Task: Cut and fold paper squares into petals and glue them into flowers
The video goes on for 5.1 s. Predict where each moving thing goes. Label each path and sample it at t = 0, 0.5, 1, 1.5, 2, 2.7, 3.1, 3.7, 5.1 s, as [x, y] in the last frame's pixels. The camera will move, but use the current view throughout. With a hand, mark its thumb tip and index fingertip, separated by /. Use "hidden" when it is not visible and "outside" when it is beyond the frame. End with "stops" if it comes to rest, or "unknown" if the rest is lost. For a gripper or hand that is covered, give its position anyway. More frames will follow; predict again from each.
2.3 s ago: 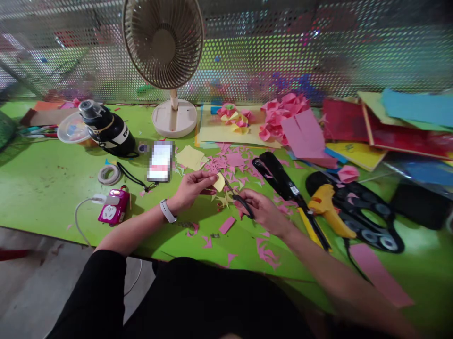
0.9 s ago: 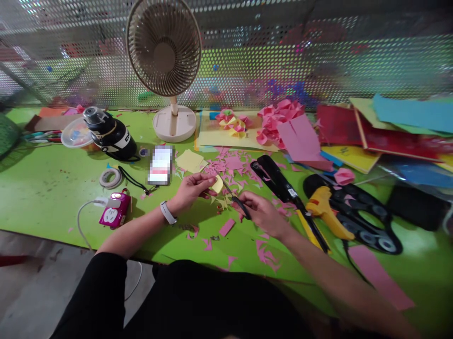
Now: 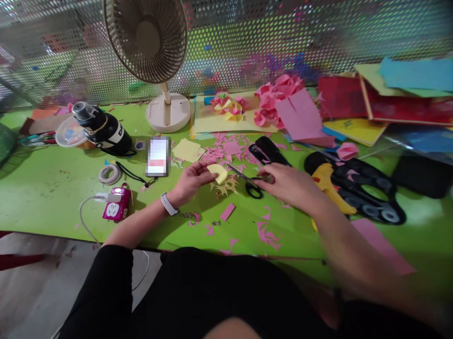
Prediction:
black-handled scissors: [247, 181] [249, 175] [249, 175] [249, 175] [249, 175] [249, 175] [250, 179] [236, 180] [226, 192]
folded yellow paper petal: [218, 172] [224, 176] [215, 170] [219, 182] stops
small pink paper rectangle: [227, 212] [227, 212] [229, 212] [234, 179] [228, 180] [235, 190] [217, 175] [208, 157] [209, 163]
left hand: [217, 176]/[216, 165] [226, 184]/[223, 172] [214, 173]/[210, 168] [218, 171]/[218, 172] [229, 182]/[228, 183] [232, 195]/[230, 198] [220, 172]/[219, 174] [209, 165]/[210, 167] [213, 168]/[213, 171]
right hand: [251, 182]/[257, 180] [234, 182]/[234, 185] [229, 215]/[234, 208] [236, 187]/[239, 189] [233, 188]/[234, 189] [245, 184]/[234, 182] [259, 189]/[262, 185] [240, 191]/[244, 187] [228, 200]/[234, 198]

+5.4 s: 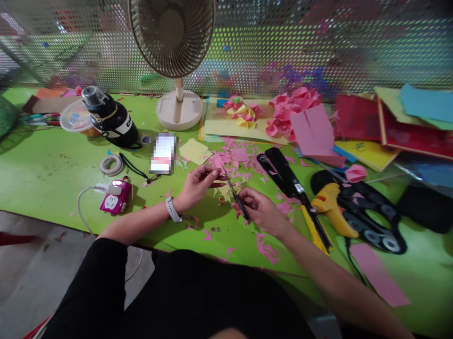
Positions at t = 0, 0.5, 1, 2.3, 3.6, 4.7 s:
right hand: [231, 205]/[239, 204] [231, 203]/[237, 206] [232, 203]/[238, 205] [233, 205]/[241, 205] [234, 203]/[241, 206] [239, 201]/[245, 201]

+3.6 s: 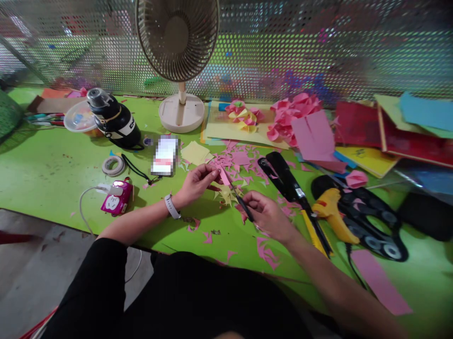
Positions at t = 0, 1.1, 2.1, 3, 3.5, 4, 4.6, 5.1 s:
black-handled scissors: [241, 201] [244, 200] [266, 207] [267, 216] stops
small pink paper rectangle: [223, 175] [224, 176] [235, 168] [240, 171] [249, 181] [243, 185] [202, 187] [202, 187]
thin pink paper sliver: hidden hidden hidden hidden hidden [255, 179] [227, 144] [235, 151]
left hand: [220, 173]/[219, 175] [220, 171]/[218, 173] [229, 172]/[226, 177] [238, 175]/[238, 179] [250, 189]/[248, 191] [250, 189]/[245, 188] [215, 169]/[215, 172] [214, 168]/[213, 171]
right hand: [235, 206]/[242, 209] [240, 204]/[246, 205] [274, 206]/[275, 205] [264, 182]/[261, 177] [256, 187]/[253, 177] [257, 178]/[259, 167] [227, 142]/[233, 147] [233, 152]/[235, 153]

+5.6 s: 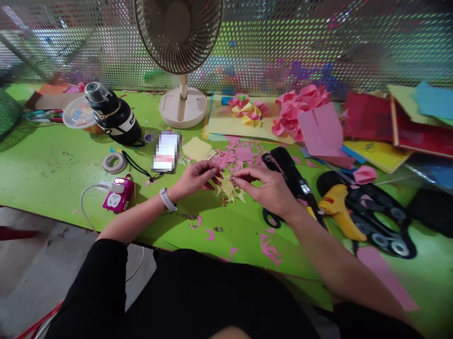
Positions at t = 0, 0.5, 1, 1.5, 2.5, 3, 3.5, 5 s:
left hand: [220, 170]/[220, 173] [222, 174]/[225, 175] [224, 182]/[224, 177] [224, 182]/[221, 180] [226, 185]/[225, 181] [227, 186]/[227, 183] [225, 183]/[221, 181] [226, 184]/[226, 180]
right hand: [234, 180]/[231, 179] [231, 180]/[227, 180] [229, 182]/[227, 184] [226, 185]/[222, 185] [227, 184]/[226, 188] [226, 186]/[224, 189] stops

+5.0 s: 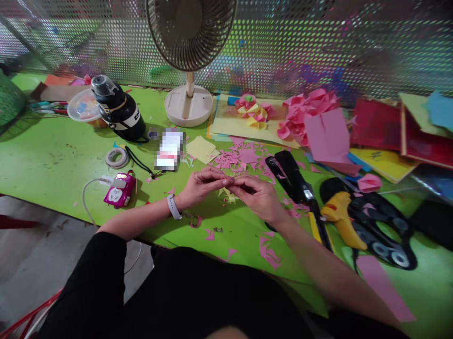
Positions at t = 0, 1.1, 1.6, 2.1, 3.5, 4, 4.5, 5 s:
thin pink paper sliver: [232, 182] [232, 183] [232, 181] [230, 180] [219, 161] [229, 174] [231, 175] [234, 172]
left hand: [229, 184]/[229, 180] [230, 186]/[227, 185] [229, 185]/[229, 182] [229, 185]/[229, 181] [217, 164]/[218, 163] [225, 176]/[226, 174] stops
right hand: [228, 189]/[225, 189] [226, 191]/[221, 189] [227, 188]/[224, 188] [228, 188]/[224, 186] [231, 187]/[230, 185] [229, 193]/[229, 190] [237, 182]/[236, 178] [239, 179]/[238, 175]

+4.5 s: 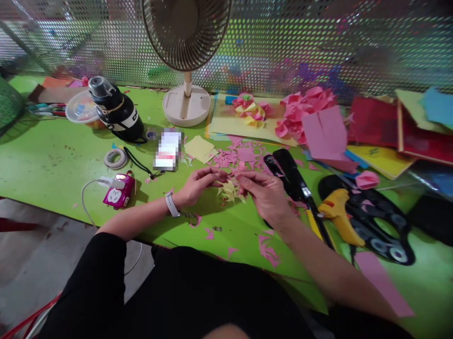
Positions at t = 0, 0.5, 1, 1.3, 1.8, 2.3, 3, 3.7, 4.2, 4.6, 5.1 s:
thin pink paper sliver: [229, 174] [232, 171] [228, 174] [228, 177] [229, 179] [229, 182] [228, 182] [229, 182] [229, 181] [230, 182] [221, 168]
left hand: [224, 175]/[227, 173] [224, 176]/[226, 174] [226, 178]/[228, 175] [227, 181]/[228, 177] [226, 183]/[226, 181] [227, 184]/[224, 183] [227, 184]/[224, 182] [228, 186]/[227, 183] [228, 187]/[227, 183] [228, 188]/[224, 184] [221, 172]/[213, 174]
right hand: [235, 181]/[235, 177] [238, 178]/[236, 174] [233, 181]/[226, 179] [231, 183]/[223, 182] [231, 185]/[222, 183] [227, 190]/[221, 189] [226, 190]/[221, 189] [228, 189]/[222, 188] [229, 186]/[224, 187] [228, 190]/[224, 189] [231, 184]/[229, 184]

